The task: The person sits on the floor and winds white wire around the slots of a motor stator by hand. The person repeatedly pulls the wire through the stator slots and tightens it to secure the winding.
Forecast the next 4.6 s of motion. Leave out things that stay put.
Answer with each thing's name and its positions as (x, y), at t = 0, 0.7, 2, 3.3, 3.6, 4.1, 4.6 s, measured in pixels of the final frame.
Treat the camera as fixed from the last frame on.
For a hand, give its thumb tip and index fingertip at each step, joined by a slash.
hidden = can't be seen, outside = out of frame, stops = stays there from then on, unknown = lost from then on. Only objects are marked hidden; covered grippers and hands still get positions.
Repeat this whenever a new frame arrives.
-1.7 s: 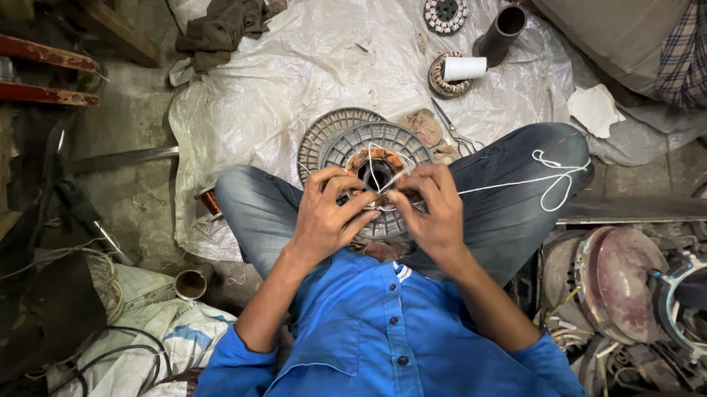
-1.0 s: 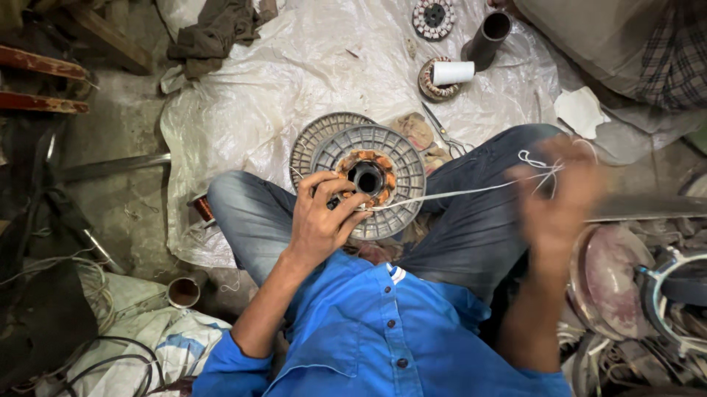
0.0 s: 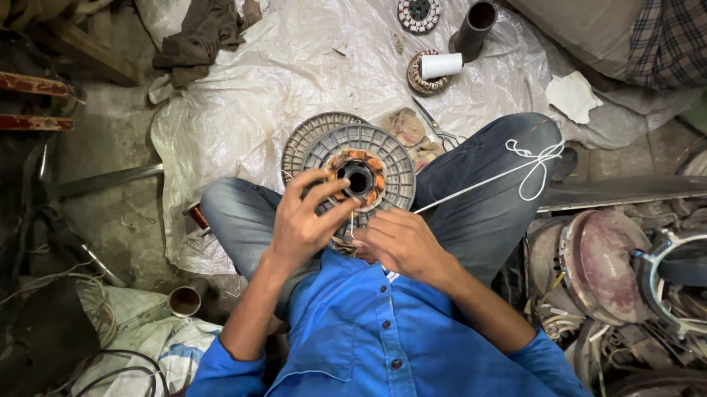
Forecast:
white winding string: (475, 186) (456, 216) (398, 268) (403, 259) stops
left hand: (345, 213)/(354, 203) (377, 288)/(365, 277) (331, 230)/(337, 218) (346, 224)/(335, 220) (341, 223)/(336, 222) (342, 220)/(337, 209) (354, 249)/(351, 241)
right hand: (360, 254)/(358, 235) (545, 127)/(548, 117) (372, 232)/(370, 210) (373, 193)/(375, 188) (373, 187)/(373, 183) (366, 192)/(361, 183) (386, 211)/(392, 194)

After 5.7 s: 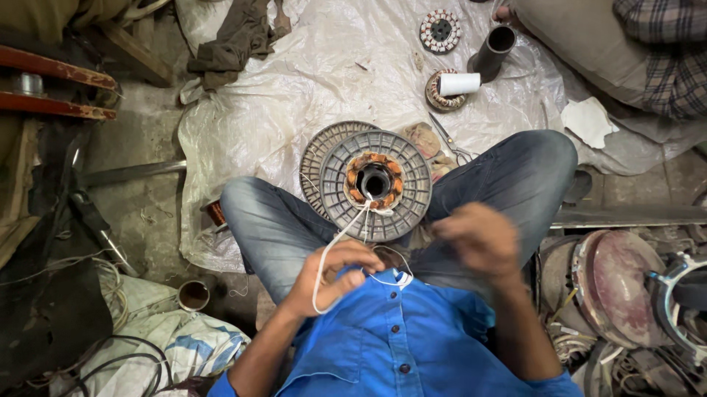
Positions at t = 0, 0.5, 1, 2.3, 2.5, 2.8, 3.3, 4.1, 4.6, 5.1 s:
white winding string: (340, 235) (343, 231) (439, 200) (451, 194) (484, 179) (443, 190) (470, 184) (460, 193) (460, 194) (454, 192)
left hand: (363, 281)/(375, 265) (362, 270)/(375, 264) (334, 242)/(354, 246) (350, 262)/(364, 258) (353, 263)/(369, 260) (350, 260)/(366, 250) (369, 241)/(390, 235) (368, 224)/(370, 203) (373, 212)/(364, 202) (382, 236)/(390, 204)
right hand: (458, 223)/(454, 224) (399, 224)/(406, 209) (602, 167)/(633, 157) (558, 163)/(577, 157) (412, 220)/(420, 195) (482, 181)/(486, 184) (385, 244)/(374, 225) (391, 225)/(389, 217) (387, 223)/(391, 217) (391, 217)/(394, 210)

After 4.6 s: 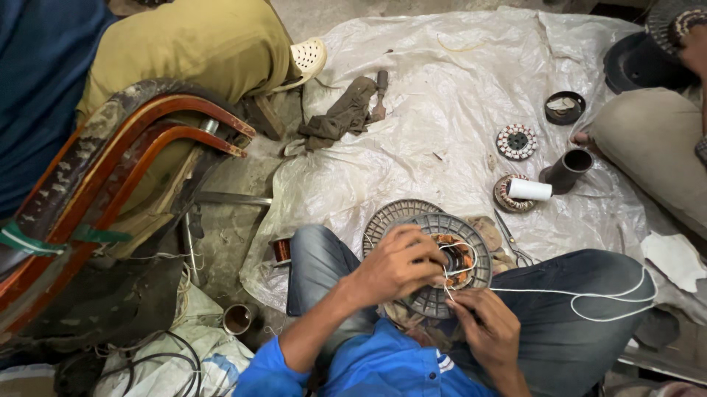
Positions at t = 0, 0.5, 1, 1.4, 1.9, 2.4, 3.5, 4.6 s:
white winding string: (530, 291) (524, 287) (530, 288) (539, 291) (541, 286) (541, 290) (551, 287) (555, 290)
left hand: (442, 284)/(436, 272) (447, 309)/(460, 281) (439, 286)/(452, 284) (429, 249)/(447, 241) (436, 286)/(439, 274) (441, 292)/(446, 280) (442, 289)/(442, 273) (446, 286)/(448, 275)
right hand: (450, 300)/(455, 294) (454, 295)/(459, 290) (450, 297)/(456, 288) (449, 298)/(453, 290) (456, 297)/(462, 294) (454, 300)/(460, 296) (458, 291)/(462, 285) (467, 278)/(479, 261)

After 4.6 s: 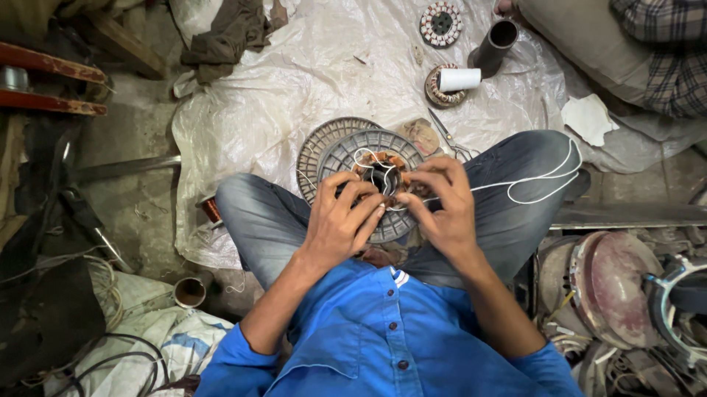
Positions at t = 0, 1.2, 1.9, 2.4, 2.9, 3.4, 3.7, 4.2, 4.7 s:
white winding string: (486, 186) (509, 194) (501, 250) (499, 248) (500, 263) (501, 263) (468, 231) (384, 226) (468, 229)
left hand: (381, 211)/(380, 199) (382, 210)/(383, 198) (382, 207)/(384, 198) (371, 218)/(376, 201) (364, 217)/(370, 204) (372, 275)/(381, 261) (380, 280)/(380, 251) (294, 256)/(296, 260) (362, 300)/(363, 261)
right hand: (401, 196)/(409, 175) (402, 230)/(418, 205) (380, 238)/(394, 220) (395, 257)/(391, 256) (367, 267)/(372, 269) (410, 297)/(411, 291) (497, 250)/(492, 243) (463, 214)/(468, 202) (379, 283)/(381, 271)

